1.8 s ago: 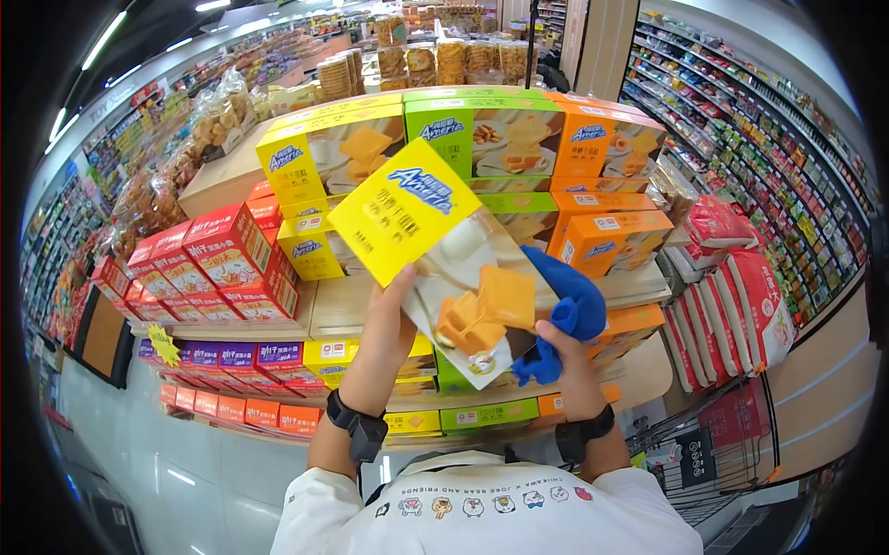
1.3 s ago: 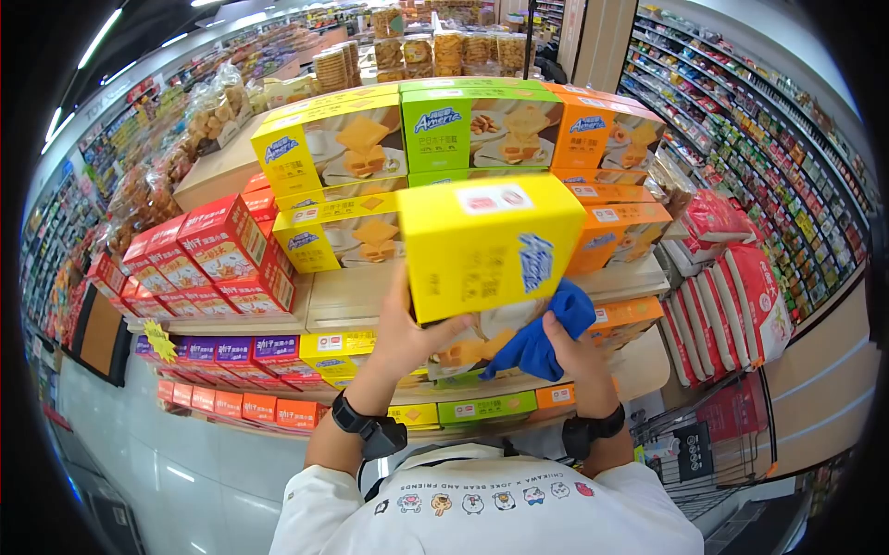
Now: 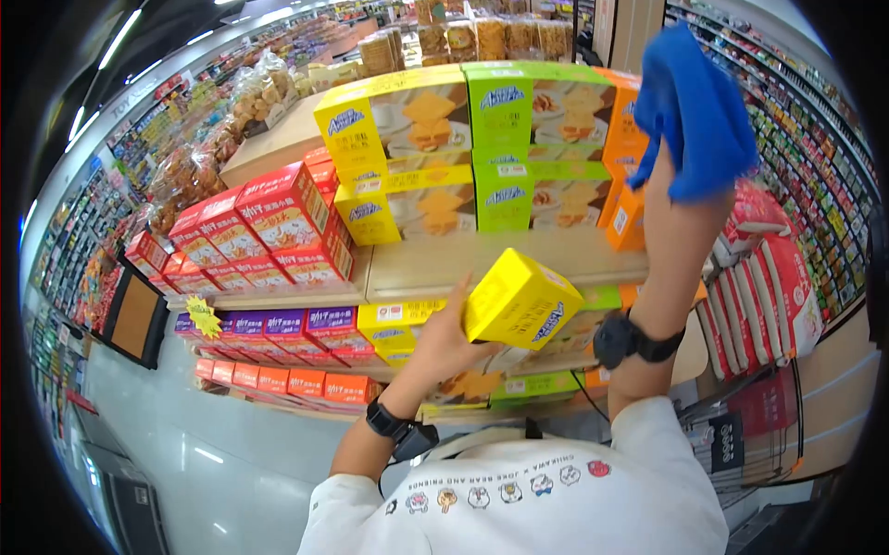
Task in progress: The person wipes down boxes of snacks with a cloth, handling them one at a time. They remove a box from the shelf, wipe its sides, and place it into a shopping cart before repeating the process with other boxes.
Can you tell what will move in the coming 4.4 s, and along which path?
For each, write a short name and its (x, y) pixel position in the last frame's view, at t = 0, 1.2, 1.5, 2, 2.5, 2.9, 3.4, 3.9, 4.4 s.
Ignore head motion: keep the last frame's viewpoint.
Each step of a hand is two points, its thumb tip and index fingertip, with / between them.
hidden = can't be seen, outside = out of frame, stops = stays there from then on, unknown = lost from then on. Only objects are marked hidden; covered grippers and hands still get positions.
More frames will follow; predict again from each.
yellow snack box: (514, 316) (545, 340) (560, 379) (656, 427) (706, 537) (723, 554) outside outside outside
blue cloth: (694, 114) (583, 283) (637, 312) (692, 443) outside outside outside outside hidden
left hand: (498, 346)/(467, 276) (512, 370)/(506, 318) (525, 399)/(534, 350) (630, 459)/(644, 407) outside/(703, 520) outside/(703, 518) outside outside outside
right hand: (659, 136)/(671, 102) (598, 301)/(589, 281) (626, 363)/(640, 325) (688, 449)/(687, 430) outside outside outside outside unknown

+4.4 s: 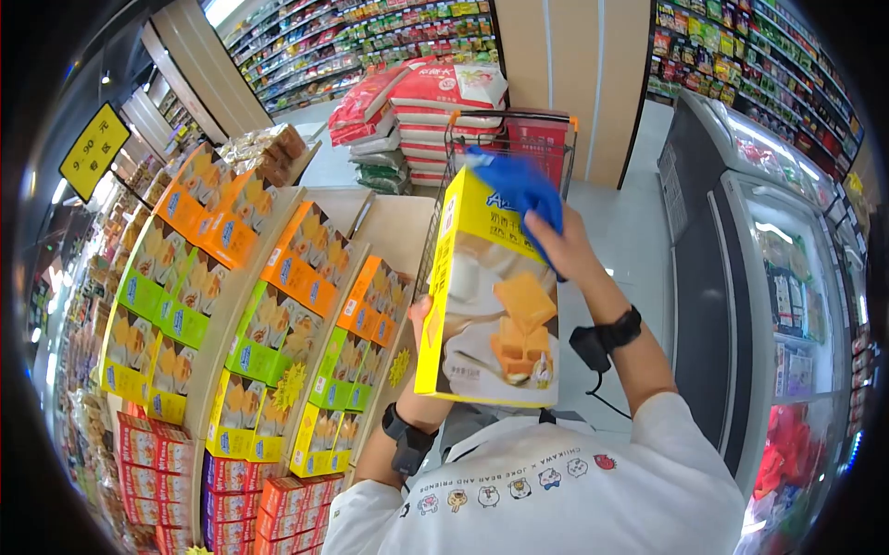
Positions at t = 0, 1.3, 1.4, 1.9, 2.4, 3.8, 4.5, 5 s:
yellow snack box: (490, 291) (424, 284) (401, 283) (430, 307) (467, 306) (519, 338) (535, 334) (496, 264)
blue cloth: (521, 191) (500, 323) (486, 305) (471, 311) (512, 240) (585, 244) (610, 297) (557, 293)
left hand: (426, 299)/(467, 284) (422, 319)/(416, 277) (387, 305)/(413, 281) (409, 308)/(452, 284) (486, 375)/(441, 303) (494, 358)/(520, 355) (499, 306)/(526, 309) (458, 267)/(447, 250)
right hand: (527, 216)/(523, 188) (491, 320)/(476, 308) (491, 330)/(483, 315) (480, 364)/(468, 317) (507, 254)/(500, 226) (574, 218)/(567, 225) (594, 292)/(584, 283) (545, 267)/(543, 271)

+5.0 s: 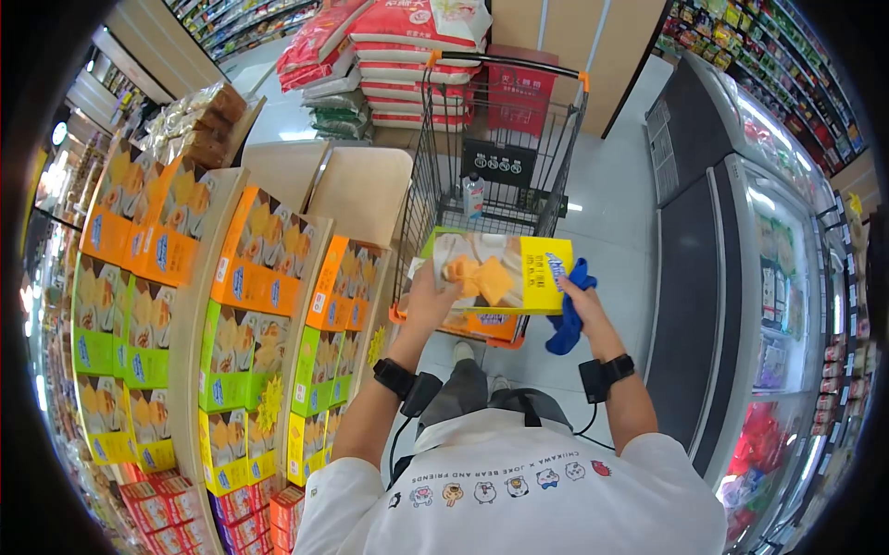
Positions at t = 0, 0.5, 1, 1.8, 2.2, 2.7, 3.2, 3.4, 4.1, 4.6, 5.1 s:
yellow snack box: (501, 273) (480, 242) (476, 252) (478, 250) (479, 250) (474, 258) (470, 257) (470, 263) (466, 245) (446, 252) (446, 252)
blue cloth: (571, 308) (537, 269) (526, 271) (529, 239) (527, 261) (526, 277) (528, 280) (525, 287) (500, 250) (476, 316) (407, 434)
left hand: (457, 282)/(441, 257) (442, 237)/(424, 219) (461, 248)/(440, 224) (457, 239)/(433, 222) (456, 245)/(427, 234) (446, 259)/(424, 246) (446, 258)/(441, 229) (448, 256)/(440, 236) (475, 298)/(466, 264) (463, 327)/(470, 299) (403, 436)/(390, 406)
right hand: (560, 278)/(554, 278) (524, 244)/(523, 244) (513, 246)/(524, 242) (499, 262)/(508, 236) (502, 250)/(529, 230) (510, 249)/(529, 254) (512, 261)/(520, 225) (509, 268)/(514, 240) (497, 270)/(492, 235) (499, 313)/(499, 273) (424, 420)/(411, 412)

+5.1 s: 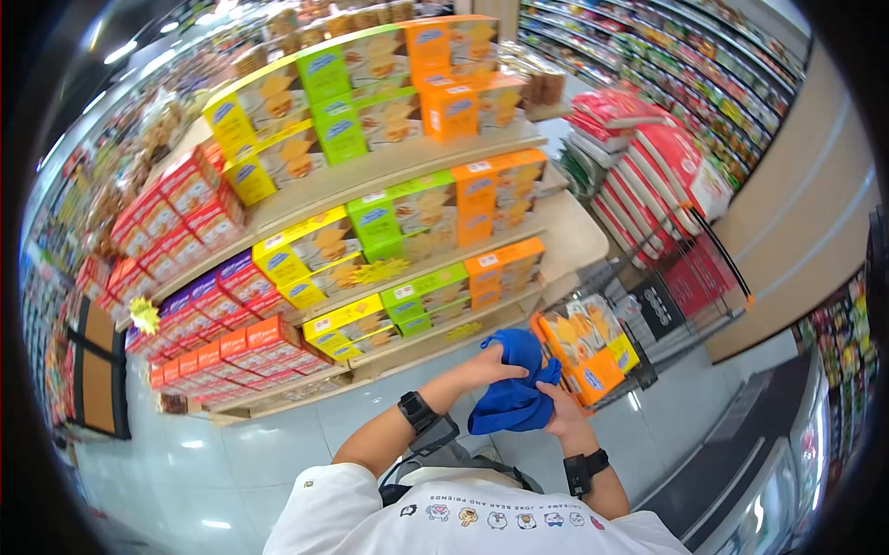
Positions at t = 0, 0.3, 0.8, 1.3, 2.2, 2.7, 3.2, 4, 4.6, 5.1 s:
blue cloth: (514, 382) (432, 322) (334, 227) (350, 169) (370, 93) (374, 98) (374, 81) (316, 126) (388, 96) (309, 128)
green snack box: (369, 126) (369, 126) (369, 126) (369, 126) (361, 125) (371, 126) (360, 131) (366, 143) (363, 152) (364, 143)
left hand: (527, 375)/(531, 352) (419, 315)/(420, 296) (311, 225)/(308, 222) (324, 174)/(326, 160) (320, 136)/(307, 117) (332, 133)/(315, 110) (330, 127)/(313, 109) (321, 150)/(303, 134) (322, 157)/(304, 139) (315, 150)/(300, 131)
right hand: (537, 383)/(523, 374) (450, 316)/(443, 307) (368, 198)/(359, 202) (364, 161)/(366, 153) (375, 113)/(364, 95) (385, 115)/(375, 99) (377, 87)/(380, 70) (320, 149)/(308, 128) (380, 113)/(385, 96) (307, 155)/(303, 133)

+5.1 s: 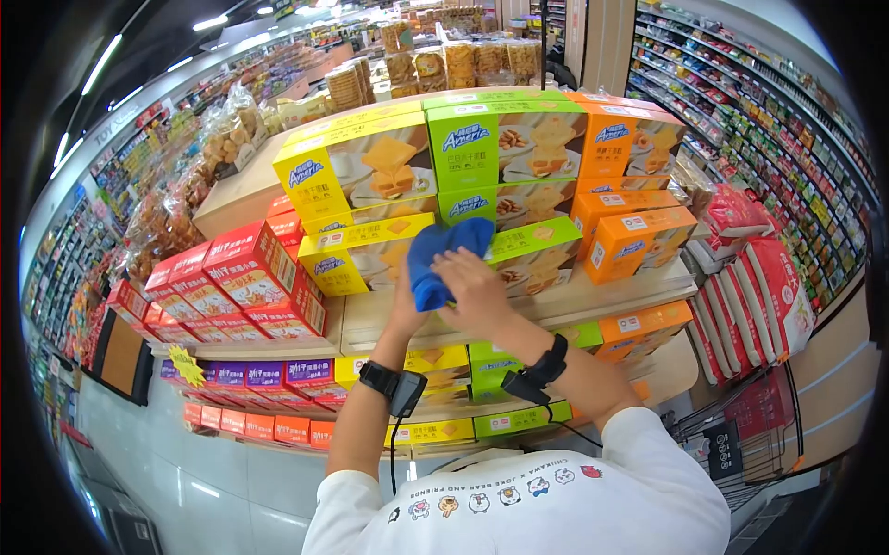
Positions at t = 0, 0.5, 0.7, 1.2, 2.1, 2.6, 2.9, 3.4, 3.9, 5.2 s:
blue cloth: (444, 258) (525, 235) (564, 226) (508, 233) (578, 229) (603, 189) (585, 183) (511, 182) (485, 183) (525, 173)
green snack box: (503, 264) (495, 270) (497, 269) (505, 265) (505, 236) (498, 215) (501, 233) (484, 243) (489, 248) (488, 238)
left hand: (445, 282)/(425, 245) (451, 290)/(427, 254) (453, 289)/(427, 253) (460, 276)/(443, 243) (489, 264)/(466, 226) (488, 251)/(457, 213) (485, 258)/(463, 227) (484, 257)/(458, 229) stops
right hand: (438, 302)/(436, 266) (517, 272)/(524, 235) (549, 254)/(563, 224) (502, 274)/(500, 221) (554, 230)/(558, 203) (610, 186)/(595, 179) (584, 198)/(593, 184) (496, 212)/(488, 171) (489, 215)/(471, 175) (511, 199)/(516, 160)

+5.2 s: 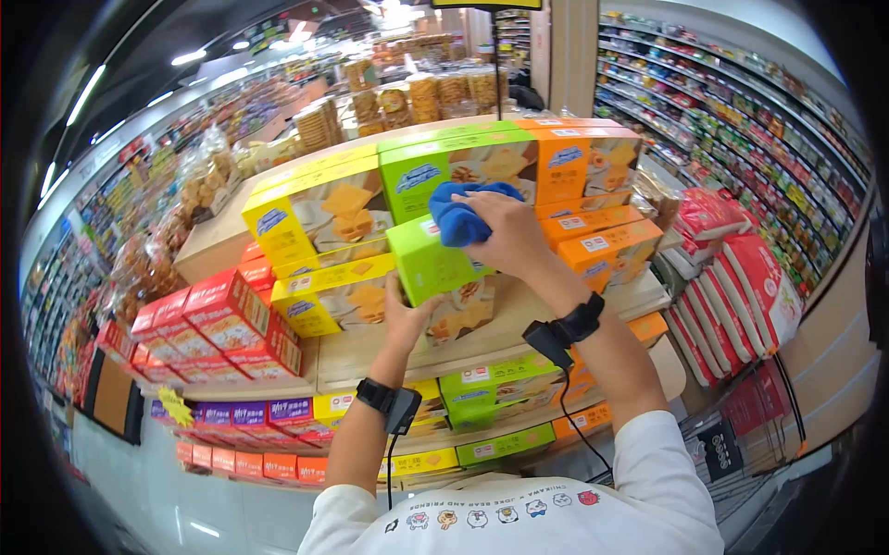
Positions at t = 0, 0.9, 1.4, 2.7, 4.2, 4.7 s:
blue cloth: (468, 211) (495, 201) (506, 272) (549, 218) (400, 319) (457, 284)
green snack box: (444, 275) (446, 267) (448, 265) (466, 264) (457, 310) (419, 314)
left hand: (443, 296)/(414, 271) (438, 296)/(412, 272) (440, 295)/(415, 272) (412, 320)/(373, 279) (398, 334)/(370, 306) (398, 338)/(372, 297)
right hand: (457, 237)/(458, 199) (500, 201)/(494, 209) (500, 249)/(491, 264) (524, 255)/(540, 188) (417, 348)/(381, 321) (467, 309)/(444, 278)

